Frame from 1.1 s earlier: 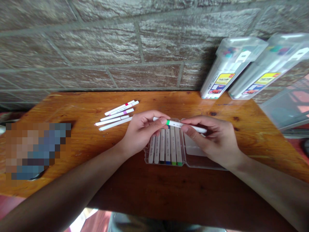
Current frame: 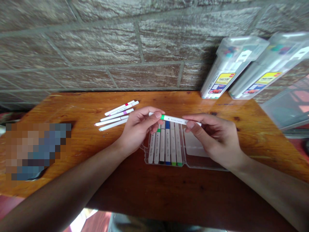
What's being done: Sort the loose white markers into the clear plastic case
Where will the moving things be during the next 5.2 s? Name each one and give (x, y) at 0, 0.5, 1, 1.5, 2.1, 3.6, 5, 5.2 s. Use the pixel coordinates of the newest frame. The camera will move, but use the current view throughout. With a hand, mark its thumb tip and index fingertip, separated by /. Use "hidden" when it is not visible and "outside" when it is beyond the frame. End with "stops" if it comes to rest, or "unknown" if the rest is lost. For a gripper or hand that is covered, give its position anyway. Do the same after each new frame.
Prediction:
white marker with green band: (175, 120) (171, 116) (170, 116) (169, 114) (170, 119) (172, 130) (183, 144) (186, 149)
left hand: (164, 114)/(165, 115) (160, 109)/(161, 111) (158, 107)/(159, 110) (156, 106)/(157, 110) (159, 109)/(160, 113) (177, 136)/(166, 131) (179, 150)/(192, 140) (179, 151)/(196, 143)
right hand: (187, 124)/(182, 120) (193, 119)/(184, 115) (193, 119)/(184, 113) (193, 120)/(186, 113) (184, 127)/(180, 123) (179, 139)/(176, 137) stops

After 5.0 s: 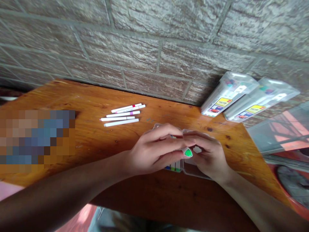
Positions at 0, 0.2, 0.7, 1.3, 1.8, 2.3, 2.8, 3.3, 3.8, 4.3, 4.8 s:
white marker with green band: (187, 151) (189, 156) (188, 157) (188, 157) (188, 156) (186, 153) (179, 141) (179, 125) (188, 117) (174, 118) (172, 133)
left hand: (185, 155)/(199, 149) (186, 157)/(202, 152) (186, 157)/(196, 150) (186, 156)/(195, 149) (186, 157)/(196, 150) (184, 155)/(196, 148) (181, 146)/(187, 136) (174, 115)/(168, 118) (180, 132)/(177, 132) (173, 125)/(172, 126) (173, 127)/(172, 130)
right hand: (181, 148)/(178, 145) (181, 149)/(179, 144) (182, 147)/(179, 143) (182, 145)/(178, 142) (182, 146)/(178, 143) (182, 145)/(178, 143) (181, 145)/(178, 142) (189, 134)/(187, 132) (196, 106)/(196, 111) (170, 120)/(167, 113) (172, 134)/(163, 126)

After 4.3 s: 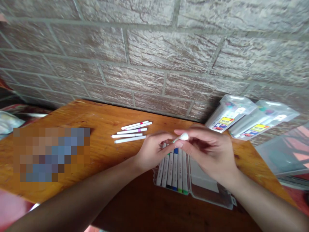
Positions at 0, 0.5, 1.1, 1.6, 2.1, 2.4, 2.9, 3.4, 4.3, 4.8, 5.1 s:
white marker with green band: (180, 138) (179, 153) (180, 155) (180, 156) (180, 156) (181, 155) (183, 146) (188, 138) (189, 140) (183, 148) (193, 144)
left hand: (179, 144)/(178, 144) (179, 146)/(178, 149) (180, 147)/(180, 144) (180, 147)/(180, 144) (180, 147)/(180, 146) (179, 147)/(180, 146) (181, 148)/(179, 147) (180, 146)/(179, 150) (179, 146)/(179, 147) (181, 149)/(180, 136) (176, 143)/(176, 129)
right hand: (176, 141)/(174, 135) (179, 155)/(172, 149) (179, 156)/(172, 151) (179, 156)/(172, 152) (179, 156)/(172, 153) (180, 156)/(172, 154) (183, 151)/(178, 146) (190, 138)/(192, 134) (193, 143)/(196, 140) (183, 153)/(183, 157) (190, 146)/(184, 130)

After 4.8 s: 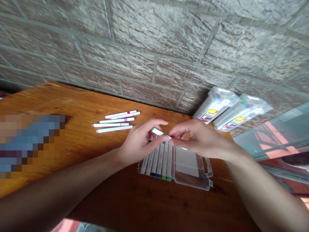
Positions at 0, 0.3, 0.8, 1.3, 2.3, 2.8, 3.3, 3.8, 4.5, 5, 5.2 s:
white marker with green band: (168, 137) (178, 132) (186, 150) (181, 153) (178, 157) stops
left hand: (167, 138)/(167, 125) (162, 132)/(162, 118) (186, 188)/(187, 179) (182, 187)/(183, 182) (180, 183)/(179, 182) (180, 184)/(178, 182) (180, 184)/(179, 180) stops
right hand: (168, 142)/(168, 145) (175, 135)/(171, 119) (182, 144)/(182, 128) (178, 149)/(180, 138) (177, 150)/(175, 143) (177, 150)/(176, 144) (177, 150)/(176, 145) stops

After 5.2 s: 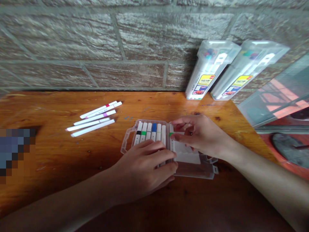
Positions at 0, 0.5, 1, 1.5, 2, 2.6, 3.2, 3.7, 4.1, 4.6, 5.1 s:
plain white marker: (94, 128) (94, 128) (94, 128) (94, 128) (94, 128) (103, 125) (129, 104) hidden hidden hidden hidden
left hand: (175, 172)/(175, 166) (177, 177)/(176, 167) (175, 176)/(175, 168) (150, 127)/(156, 130) (107, 115)/(112, 116) (107, 125)/(108, 131) (135, 103)/(139, 112) (164, 126)/(164, 126) (143, 120)/(139, 116) (145, 120)/(147, 110) (138, 111)/(141, 103)
right hand: (172, 136)/(170, 131) (175, 127)/(174, 126) (180, 123)/(180, 130) (184, 120)/(190, 132) (188, 116)/(193, 130) (189, 116)/(198, 130) (195, 111)/(202, 128) (191, 80)/(170, 95) (205, 96)/(186, 109) (234, 76)/(204, 101) (219, 85)/(197, 106)

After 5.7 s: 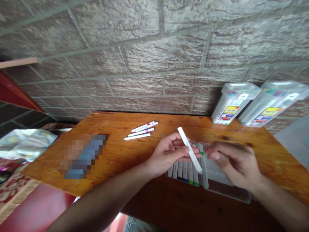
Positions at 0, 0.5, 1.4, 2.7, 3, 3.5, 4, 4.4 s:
plain white marker: (190, 150) (189, 146) (197, 143) (196, 139) (198, 139) (202, 140) (201, 143) (203, 145)
left hand: (195, 149)/(189, 145) (187, 138)/(187, 142) (188, 145)/(193, 141) (184, 138)/(188, 135) (187, 142)/(192, 136) (191, 150)/(194, 138) (188, 144)/(193, 139) (187, 144)/(194, 143)
right hand: (208, 153)/(208, 160) (201, 156)/(207, 164) (216, 132)/(215, 146) (219, 132)/(215, 146) (218, 130)/(214, 137) (220, 130)/(216, 138) (221, 131)/(217, 137) (223, 133)/(216, 137)

